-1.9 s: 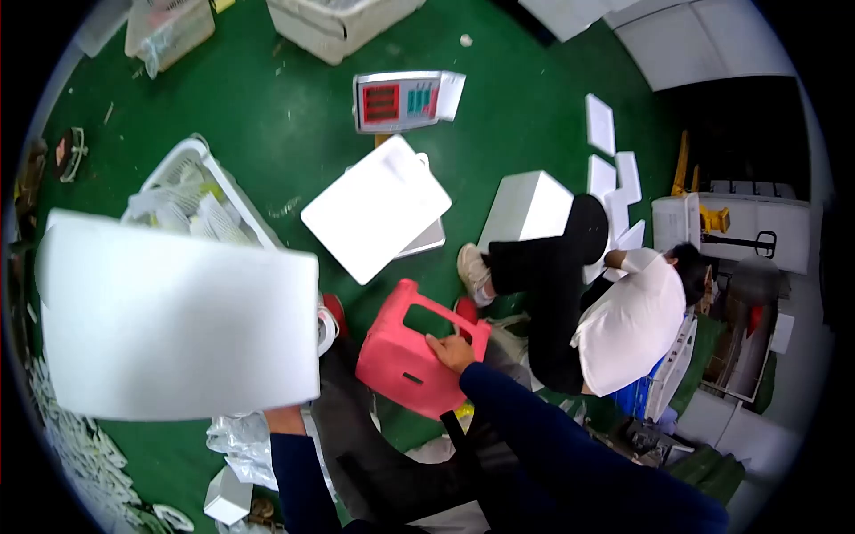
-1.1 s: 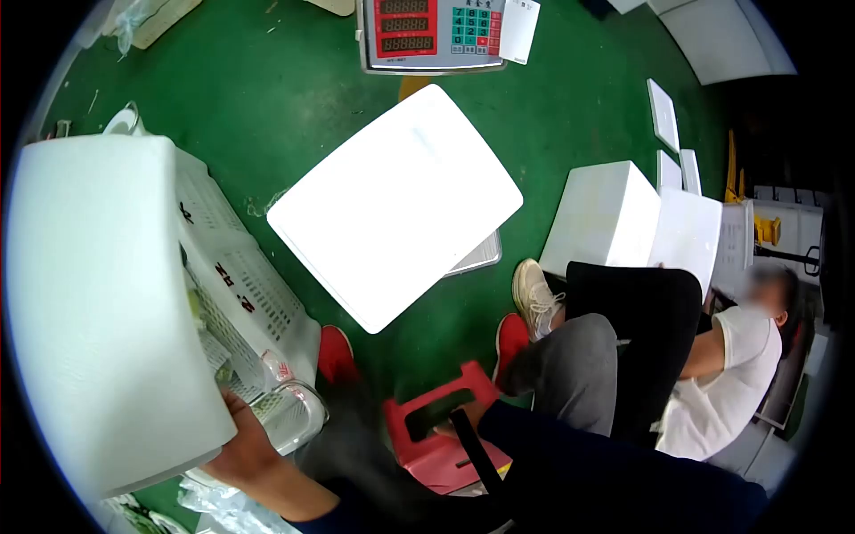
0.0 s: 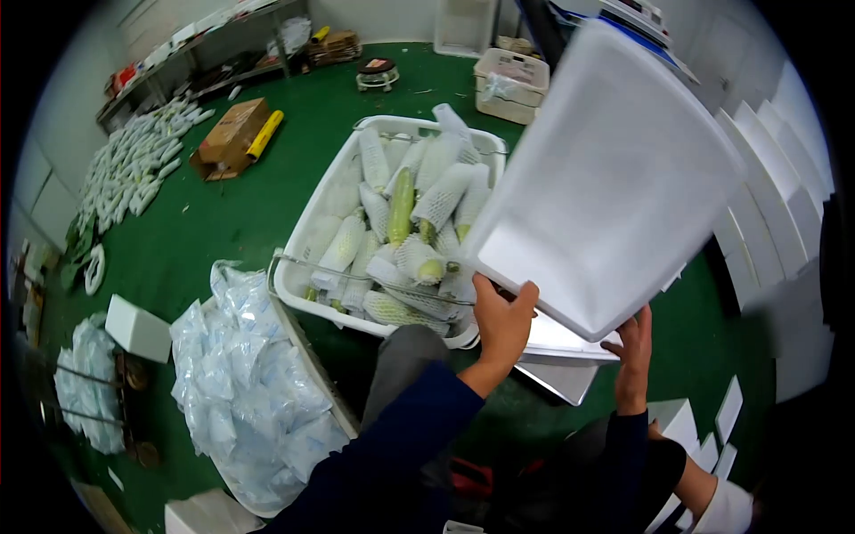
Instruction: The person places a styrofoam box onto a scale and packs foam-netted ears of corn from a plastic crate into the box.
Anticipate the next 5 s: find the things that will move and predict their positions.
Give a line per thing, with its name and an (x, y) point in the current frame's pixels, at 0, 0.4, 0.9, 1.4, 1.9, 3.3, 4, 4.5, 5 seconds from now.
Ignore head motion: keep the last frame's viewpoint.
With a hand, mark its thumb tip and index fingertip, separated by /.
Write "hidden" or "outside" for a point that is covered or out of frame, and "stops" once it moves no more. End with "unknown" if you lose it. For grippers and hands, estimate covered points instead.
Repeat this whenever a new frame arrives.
white styrofoam box: (604, 180) (730, 265) (737, 311) (681, 354) (663, 352) stops
white styrofoam box: (568, 344) (568, 344) (568, 344) (568, 344) (580, 326) (594, 321) (593, 323) stops
foam-netted ear of corn: hidden hidden (394, 256) (534, 214) (568, 246) (542, 323) (546, 321) (550, 344) (551, 355)
left hand: (530, 283)/(507, 272) (482, 250)/(473, 222) (434, 262)/(415, 230) (574, 256)/(555, 211) (600, 247)/(584, 230) (562, 299)/(551, 284) (555, 304)/(552, 284) (557, 304)/(554, 281) (558, 303)/(555, 289)
right hand: (623, 321)/(631, 297) (703, 327)/(703, 331) (710, 365)/(704, 367) (673, 366)/(660, 378) (622, 352)/(628, 355) (561, 303)/(570, 318) (560, 306)/(552, 314) (570, 351)/(567, 330) (561, 359)/(556, 335)

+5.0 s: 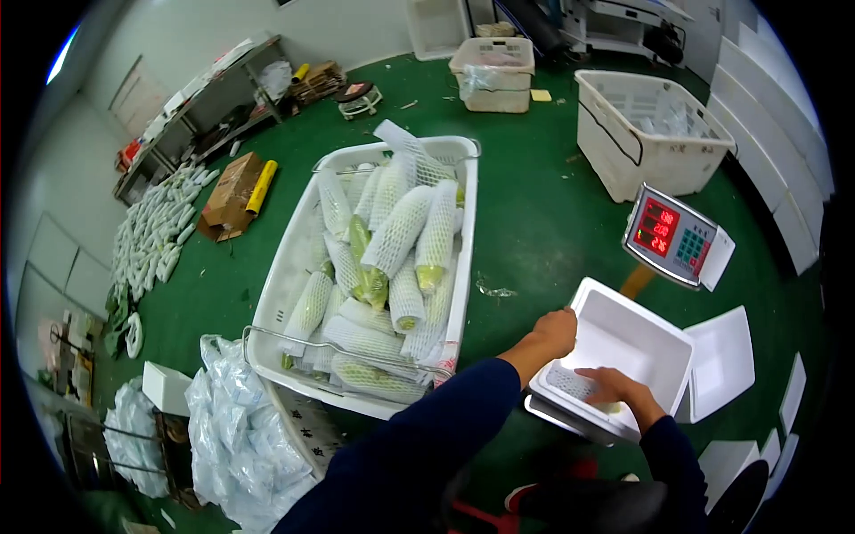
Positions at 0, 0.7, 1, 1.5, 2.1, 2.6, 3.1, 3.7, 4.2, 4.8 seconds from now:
foam-netted ear of corn: (580, 387) (586, 371) stops
foam-netted ear of corn: (436, 236) (434, 215) (571, 303) (590, 383) (586, 398) stops
foam-netted ear of corn: (395, 238) (405, 211) (494, 245) (621, 343) (632, 342) hidden hidden hidden hidden hidden
foam-netted ear of corn: hidden hidden hidden (437, 286) (403, 284) (656, 320) (602, 339) hidden hidden hidden
foam-netted ear of corn: hidden hidden hidden hidden (441, 309) (441, 309) (433, 296) (624, 294) (608, 337) (601, 349)
left hand: (568, 339)/(565, 319) (365, 253)/(369, 249) (452, 311)/(459, 246) (597, 342)/(615, 331) (412, 297)/(386, 273) (635, 386)/(649, 335) (434, 330)/(402, 318) (502, 294)/(492, 258) (424, 283)/(410, 260) (375, 272)/(358, 253)
right hand: (583, 403)/(578, 370) (412, 253)/(453, 232) (596, 342)/(598, 298) (608, 412)/(613, 394) (629, 385)/(625, 377) (625, 355)/(621, 325) (600, 355)/(604, 347) (599, 330)/(617, 294) (626, 353)/(628, 346) (622, 361)/(612, 360)

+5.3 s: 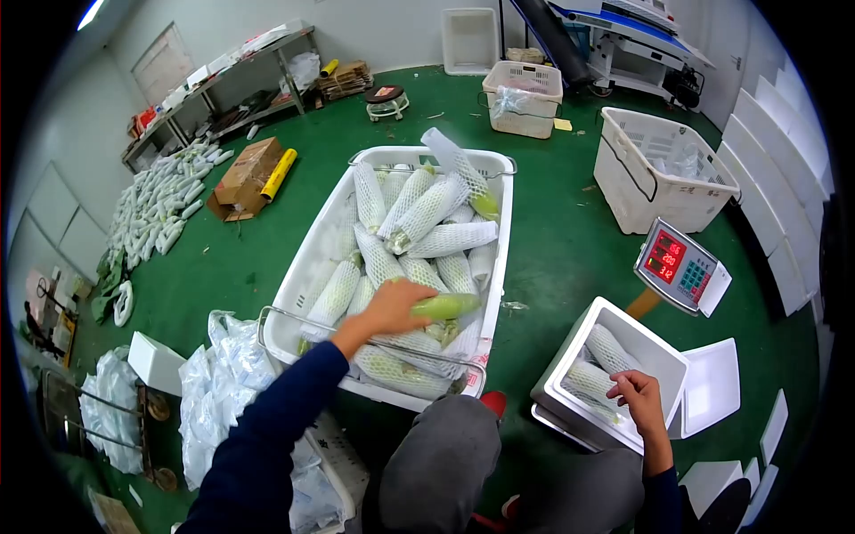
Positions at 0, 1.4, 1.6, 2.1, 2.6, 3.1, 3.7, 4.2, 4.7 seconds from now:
foam-netted ear of corn: (427, 212) (642, 357) (614, 339) (619, 336) (613, 340) (617, 347) stops
left hand: (426, 317)/(432, 286) (568, 423)/(563, 400) (571, 417)/(566, 394) (558, 394)/(555, 374) (558, 400)/(550, 383) (559, 400)/(552, 383) (497, 335)/(495, 321) (439, 303)/(437, 288) (413, 232)/(398, 207)
right hand: (621, 379)/(612, 382) (648, 384)/(673, 363) (625, 360)/(641, 332) (613, 351)/(634, 324) (609, 345)/(626, 334) (600, 356)/(616, 335) (656, 411)/(646, 409) (671, 458)/(673, 448) (661, 466)/(664, 453)

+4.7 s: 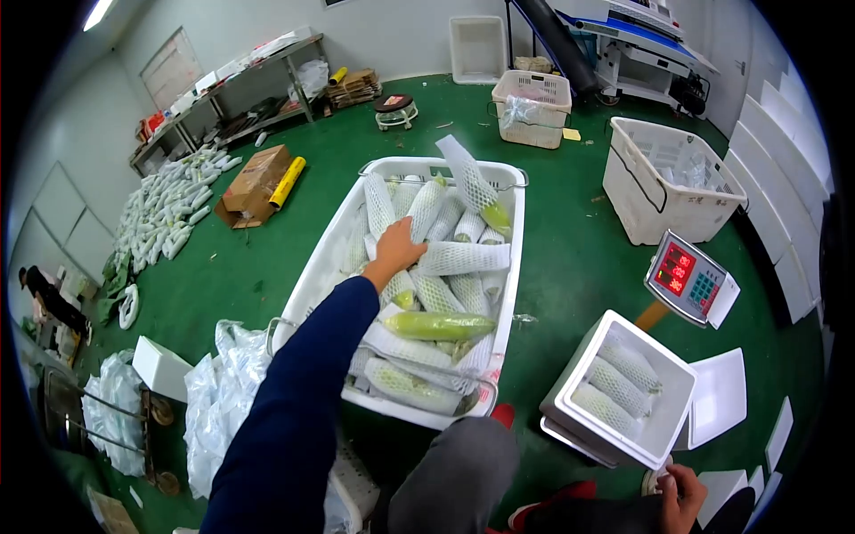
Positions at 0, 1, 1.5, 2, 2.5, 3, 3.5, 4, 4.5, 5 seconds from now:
foam-netted ear of corn: (422, 211) (618, 393) (686, 385) (672, 405) (664, 406) (663, 409) (672, 398) stops
left hand: (425, 245)/(409, 220) (663, 353)/(663, 333) (670, 359)/(664, 342) (664, 380)/(663, 363) (670, 409)/(668, 393) (657, 432)/(656, 418) (651, 444)/(650, 432) (650, 447)/(650, 434) (653, 448)/(651, 436) (644, 460)/(643, 448)
right hand: (669, 478)/(671, 466) (610, 421)/(631, 386) (665, 405)/(676, 408) (670, 397)/(687, 394) (664, 391)/(682, 387) (661, 394)/(681, 387) (697, 360)/(715, 360) (693, 384)/(701, 385) (690, 393)/(695, 395) (616, 389)/(616, 384)

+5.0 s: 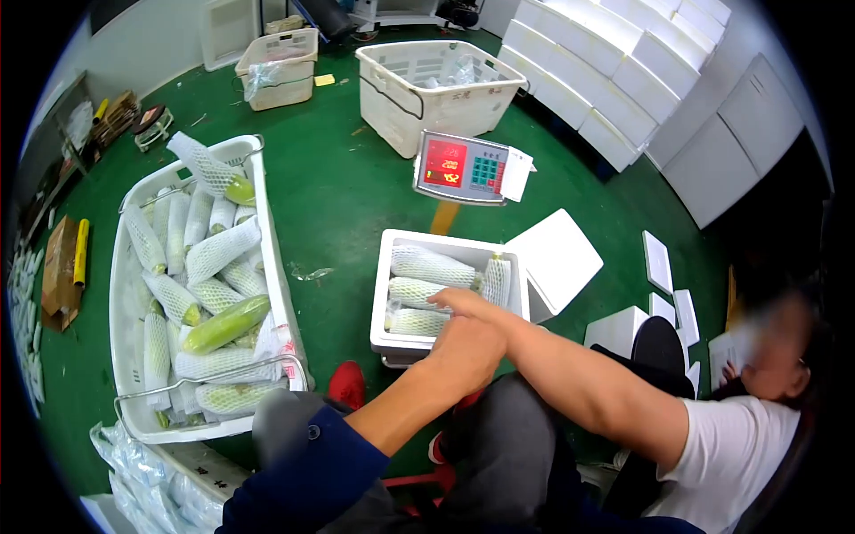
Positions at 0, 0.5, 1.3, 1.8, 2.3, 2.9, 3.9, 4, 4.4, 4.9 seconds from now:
foam-netted ear of corn: (494, 282) (494, 282) (494, 282) (494, 282) (494, 282) (494, 282) (430, 302) (426, 308) (433, 336) (502, 442)
left hand: (491, 358)/(482, 348) (508, 375)/(495, 370) (511, 372)/(492, 371) (511, 371)/(491, 369) (501, 365)/(487, 358) (503, 365)/(486, 361) (492, 367)/(488, 358) (491, 371)/(492, 360) (486, 368)/(486, 358) (490, 359)/(483, 355)
right hand: (429, 300)/(430, 295) (437, 302)/(432, 296) (486, 296)/(485, 290) (509, 303)/(460, 307) (458, 331)/(453, 306) (453, 322)/(436, 297) (423, 327)/(404, 297) (416, 329)/(403, 298) (392, 333)/(397, 330) (527, 292)/(554, 284)

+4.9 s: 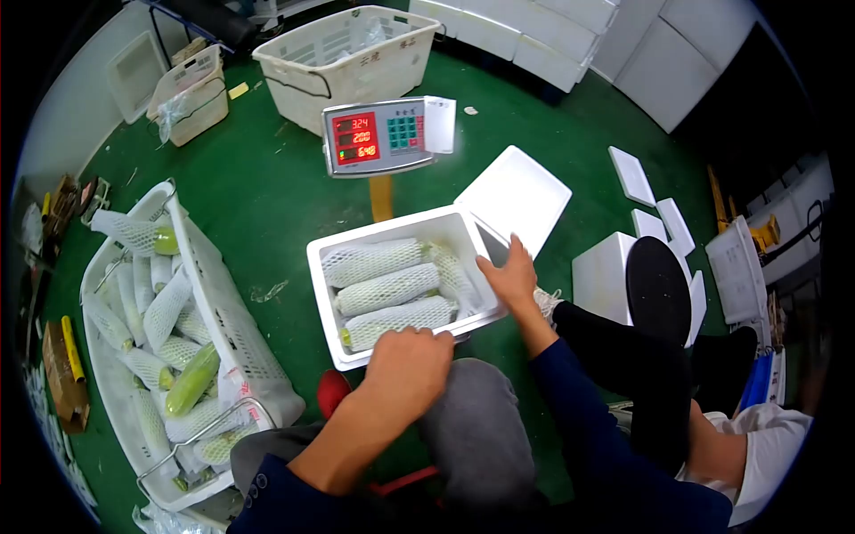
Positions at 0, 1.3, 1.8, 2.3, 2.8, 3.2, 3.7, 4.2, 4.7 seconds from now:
white styrofoam box: (514, 202) (514, 202) (514, 202) (514, 202) (514, 202) (514, 202) (514, 202) (514, 202) (514, 228)
white styrofoam box: (405, 284) (544, 395) (534, 397) (524, 400) stops
white plastic ice pack: hidden hidden hidden hidden hidden (620, 453) (584, 423) (560, 430) (560, 430)
left hand: (441, 357)/(433, 353) (332, 404)/(333, 377) outside unknown
right hand: (483, 254)/(513, 236) (550, 458)/(546, 457) (581, 414)/(588, 404) unknown

